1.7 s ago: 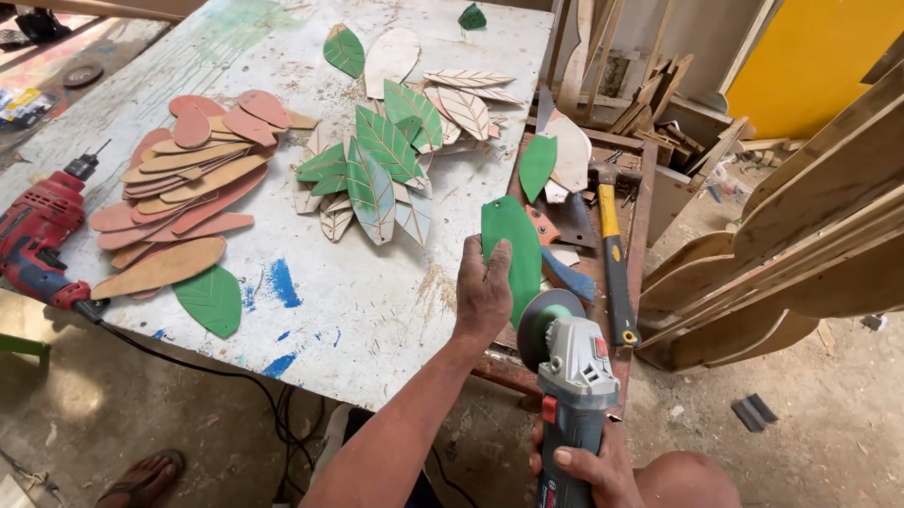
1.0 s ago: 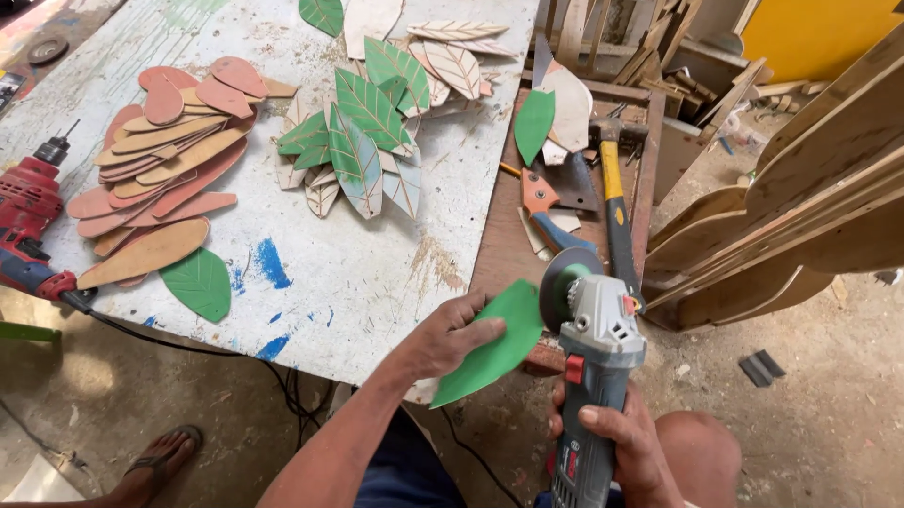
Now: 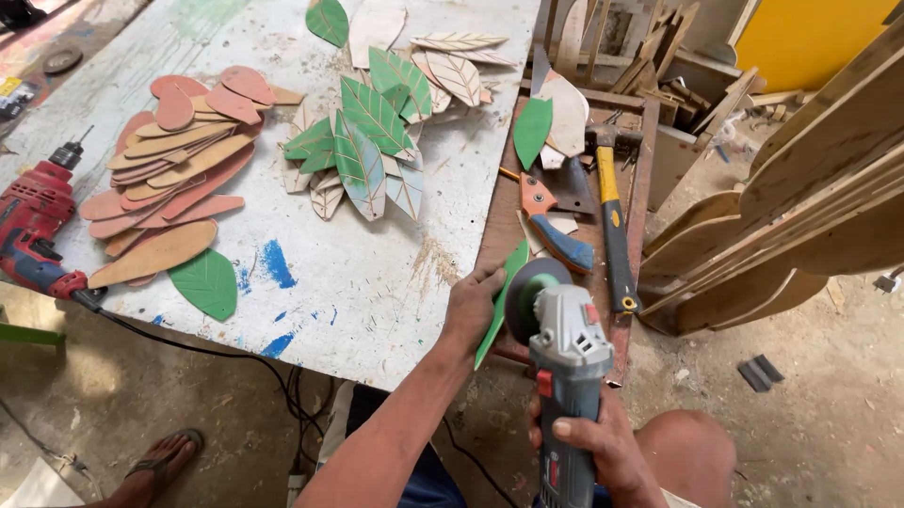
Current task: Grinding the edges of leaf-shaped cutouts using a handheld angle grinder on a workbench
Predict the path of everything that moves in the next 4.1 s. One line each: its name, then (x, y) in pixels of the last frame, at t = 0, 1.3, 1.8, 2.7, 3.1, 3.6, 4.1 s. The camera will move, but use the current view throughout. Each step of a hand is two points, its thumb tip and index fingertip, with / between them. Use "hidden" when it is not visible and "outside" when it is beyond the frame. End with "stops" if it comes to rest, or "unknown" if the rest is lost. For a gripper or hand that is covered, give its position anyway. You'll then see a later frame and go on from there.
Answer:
grey and blue angle grinder: (569, 378) (556, 374) (582, 369) (560, 372) (562, 376) (545, 383) (539, 387)
green leaf-shaped cutout: (501, 302) (486, 264) (470, 343) (464, 334) (436, 283) (452, 296) (438, 285)
left hand: (500, 273)/(517, 264) (473, 240)/(480, 234) (470, 323)/(462, 298) (474, 298)/(484, 275) (430, 285)/(435, 280) (452, 300)/(463, 292) (438, 299)/(448, 301)
right hand: (558, 426)/(539, 388) (539, 417)/(526, 377) (571, 403)/(557, 369) (549, 415)/(536, 382) (561, 421)/(535, 382) (539, 431)/(512, 399) (537, 438)/(508, 397)

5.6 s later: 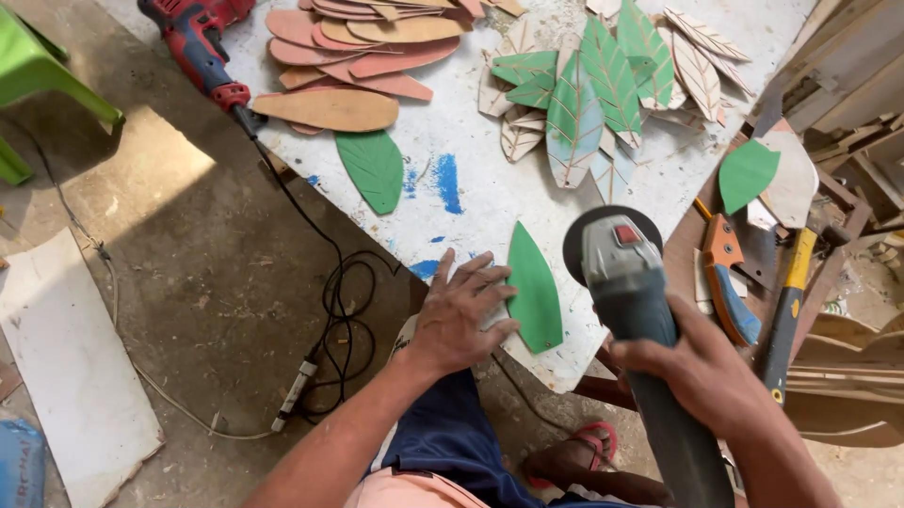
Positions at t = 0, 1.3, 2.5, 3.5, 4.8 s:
grey and blue angle grinder: (647, 341) (583, 285) (603, 350) (624, 465) (629, 384)
green leaf-shaped cutout: (534, 289) (526, 289) (523, 290) (525, 287) (534, 329)
left hand: (517, 326)/(515, 294) (519, 333)/(509, 283) (518, 336)/(505, 291) (513, 326)/(507, 284) (537, 383)/(523, 319)
right hand: (617, 350)/(620, 318) (549, 280)/(566, 277) (576, 364)/(594, 347) (604, 506)/(600, 424) (598, 396)/(610, 380)

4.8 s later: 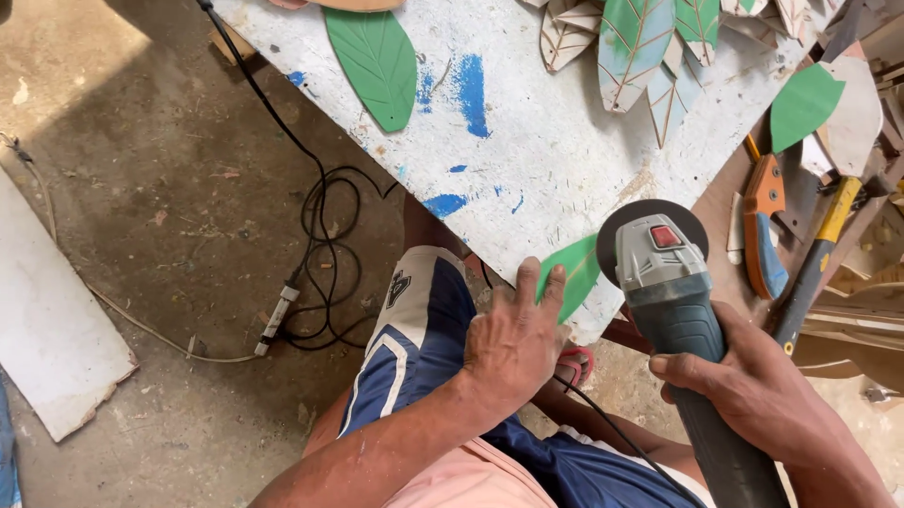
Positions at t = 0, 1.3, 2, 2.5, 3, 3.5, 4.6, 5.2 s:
grey and blue angle grinder: (688, 349) (745, 343) (665, 383) (665, 365) (676, 360) (652, 401) (664, 393) (639, 407)
green leaf-shaped cutout: (569, 277) (572, 292) (571, 283) (568, 297) (573, 287) (577, 279) (583, 284) (580, 275)
left hand: (567, 333)/(559, 265) (555, 361)/(554, 311) (566, 347)/(561, 306) (556, 348)/(557, 306) (571, 344)/(558, 314) (541, 324)/(555, 313) (539, 316)/(541, 327) (546, 317)/(537, 329)
right hand: (652, 360)/(661, 341) (701, 353)/(709, 328) (631, 401)/(638, 379) (628, 379)/(641, 350) (639, 375)/(652, 336) (624, 426)/(627, 387) (632, 422)/(637, 385) (607, 432)/(618, 339)

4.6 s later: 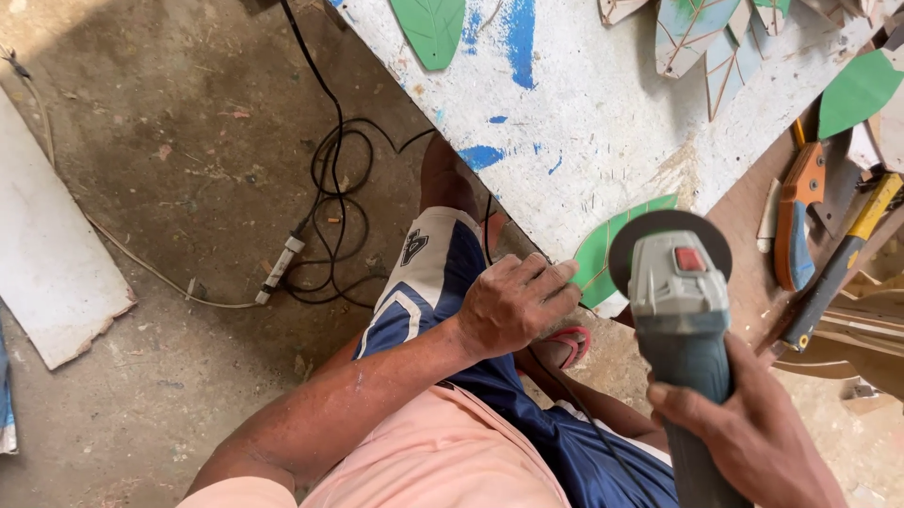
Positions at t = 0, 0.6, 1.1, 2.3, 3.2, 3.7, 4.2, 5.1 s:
grey and blue angle grinder: (689, 367) (663, 378) (671, 341) (784, 337) (768, 265) (754, 262) (746, 233) (753, 344)
green leaf-shaped cutout: (619, 250) (617, 240) (611, 255) (636, 251) (652, 191) (646, 191) (648, 190) (618, 236)
left hand: (568, 279)/(568, 290) (576, 280)/(564, 292) (591, 284)/(576, 293) (647, 319)/(638, 314) (663, 307)/(656, 230) (659, 304)/(654, 232) (647, 298)/(655, 230) (598, 214)/(601, 160)
right hand: (654, 392)/(660, 357) (629, 399)/(646, 310) (641, 359)/(658, 319) (747, 336)/(747, 317) (722, 257)/(738, 251) (706, 256)/(724, 248) (699, 217)/(717, 225) (715, 358)/(717, 328)

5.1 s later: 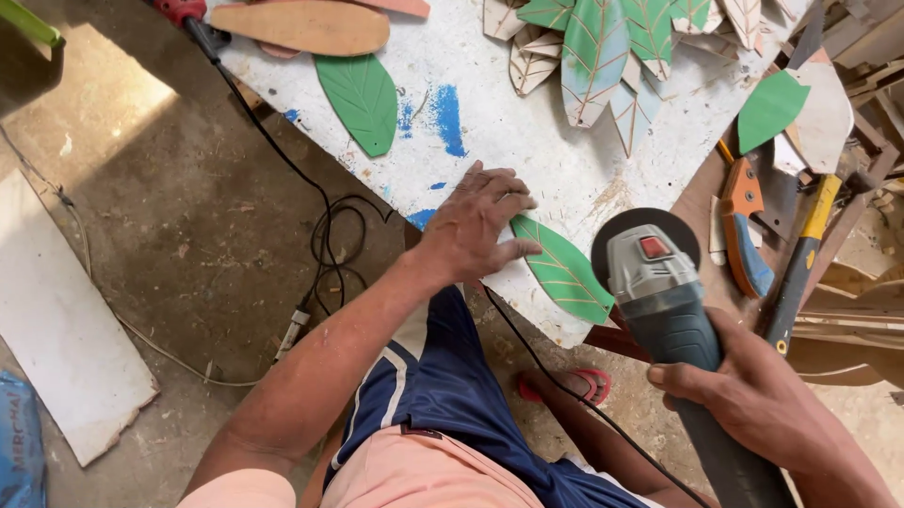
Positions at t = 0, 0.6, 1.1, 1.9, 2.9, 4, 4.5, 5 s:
grey and blue angle grinder: (685, 353) (663, 345) (647, 331) (687, 374) (699, 366) (680, 345) (830, 422) (797, 418)
green leaf-shaped cutout: (561, 270) (557, 269) (558, 269) (568, 273) (568, 273) (573, 274) (575, 280) (552, 225)
left hand: (538, 253)/(533, 206) (536, 247)/(534, 222) (536, 246)/(534, 223) (539, 263)/(544, 225) (538, 261)/(550, 231) (542, 230)/(554, 189) (588, 316)/(609, 264) (598, 266)/(604, 220)
right hand: (651, 371)/(655, 342) (633, 363)/(630, 325) (613, 338)/(626, 326) (660, 391)/(664, 366) (668, 380)/(675, 349) (630, 349)/(657, 333) (797, 439)/(785, 395) (776, 439)/(746, 403)

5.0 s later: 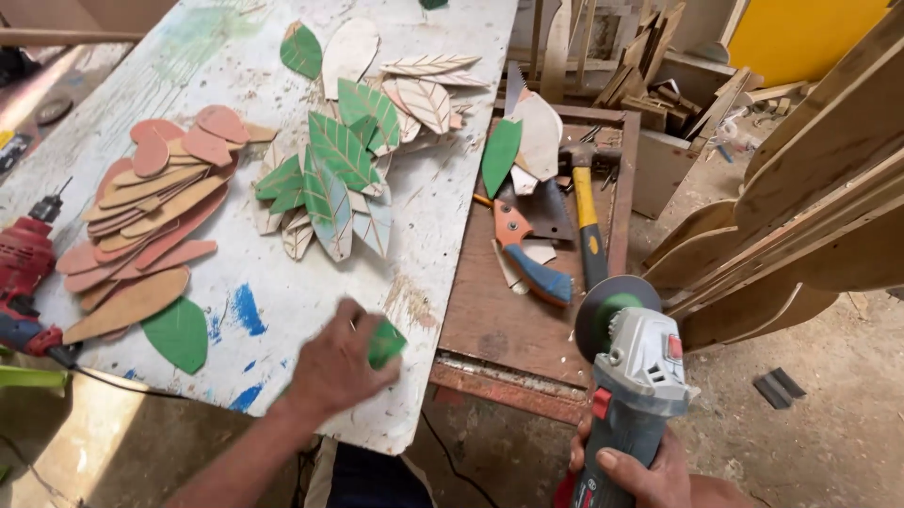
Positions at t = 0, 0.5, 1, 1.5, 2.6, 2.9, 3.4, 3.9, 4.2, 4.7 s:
grey and blue angle grinder: (629, 412) (627, 389) (633, 393) (600, 403) (531, 423) (538, 420) (536, 428) (511, 438) (539, 416) (538, 419)
green leaf-shaped cutout: (376, 339) (332, 180) stops
green leaf-shaped cutout: (500, 155) (509, 147) (507, 169) (423, 284) (448, 316) (440, 389) (419, 307) (434, 338) (425, 413) (393, 286)
left hand: (398, 361)/(379, 322) (534, 162)/(503, 144) (469, 185)/(473, 175) (464, 292)/(374, 260) (439, 308)/(454, 287) (439, 374)/(463, 354) (405, 301)/(414, 279) (430, 323)/(443, 299) (434, 395)/(457, 366) (371, 298)/(381, 286)
right hand: (605, 449)/(590, 418) (601, 432)/(589, 392) (607, 431)/(592, 400) (575, 438)/(569, 385) (514, 475)/(505, 434) (521, 466)/(508, 431) (518, 487)/(506, 432) (493, 496)/(483, 445) (526, 464)/(509, 430) (521, 468)/(508, 421)

